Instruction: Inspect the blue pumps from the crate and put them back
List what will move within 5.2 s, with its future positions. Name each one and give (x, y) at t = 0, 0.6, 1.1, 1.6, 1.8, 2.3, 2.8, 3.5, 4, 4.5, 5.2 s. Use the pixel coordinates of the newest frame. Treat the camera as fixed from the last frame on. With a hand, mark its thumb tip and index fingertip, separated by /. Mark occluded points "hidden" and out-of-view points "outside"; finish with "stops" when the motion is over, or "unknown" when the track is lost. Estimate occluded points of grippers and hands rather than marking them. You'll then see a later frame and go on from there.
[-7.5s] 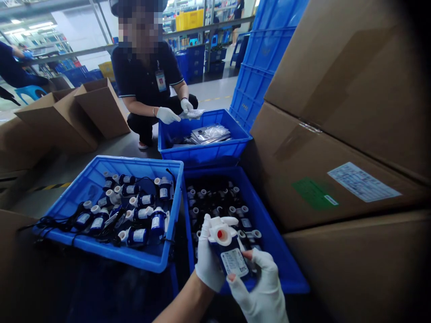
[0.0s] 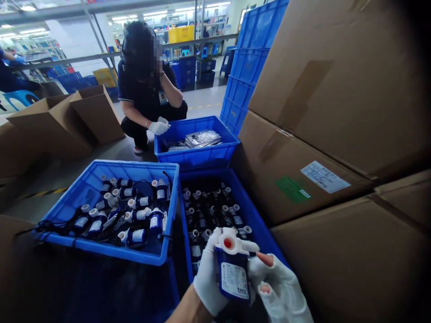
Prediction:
blue pump with white head: (233, 266) (229, 274) (231, 279) (240, 265) (248, 275) (265, 264) (250, 257) (242, 253) (239, 259) (239, 264) (239, 264)
blue pump with white head: hidden hidden hidden hidden hidden hidden hidden hidden hidden (259, 262) (246, 236)
left hand: (219, 226)/(237, 245) (220, 230)/(236, 251) (220, 232)/(239, 255) (224, 239)/(236, 249) (250, 270)/(231, 244) (229, 251)/(228, 235) (219, 206)/(223, 210) (227, 248)/(228, 237) (219, 265)/(223, 256) (206, 258)/(209, 253) (252, 270)/(222, 221)
right hand: (257, 284)/(257, 258) (252, 276)/(247, 255) (257, 278)/(250, 260) (256, 267)/(249, 248) (274, 262)/(257, 259) (278, 257)/(277, 258) unknown

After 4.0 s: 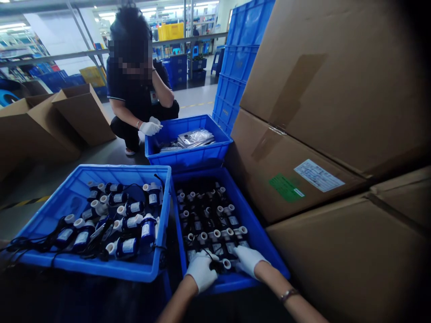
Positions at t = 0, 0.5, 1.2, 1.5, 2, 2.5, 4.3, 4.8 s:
blue pump with white head: hidden (255, 262) (241, 242) (219, 250) (213, 259) (218, 271) (225, 265) hidden
left hand: (215, 271)/(219, 260) (201, 265)/(205, 259) (249, 280)/(216, 226) (199, 232)/(213, 224) (194, 230)/(211, 232) (196, 234)/(215, 228) (229, 283)/(197, 237) (215, 245)/(227, 238)
right hand: (241, 261)/(235, 255) (243, 256)/(245, 253) (252, 228)/(252, 237) (239, 235)/(229, 231) (219, 290)/(227, 241) (209, 297)/(238, 245) unknown

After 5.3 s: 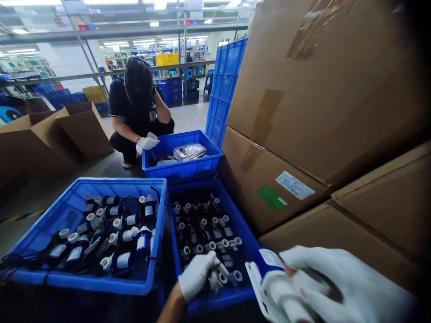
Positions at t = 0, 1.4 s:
left hand: (213, 248)/(228, 278) (228, 276)/(223, 266)

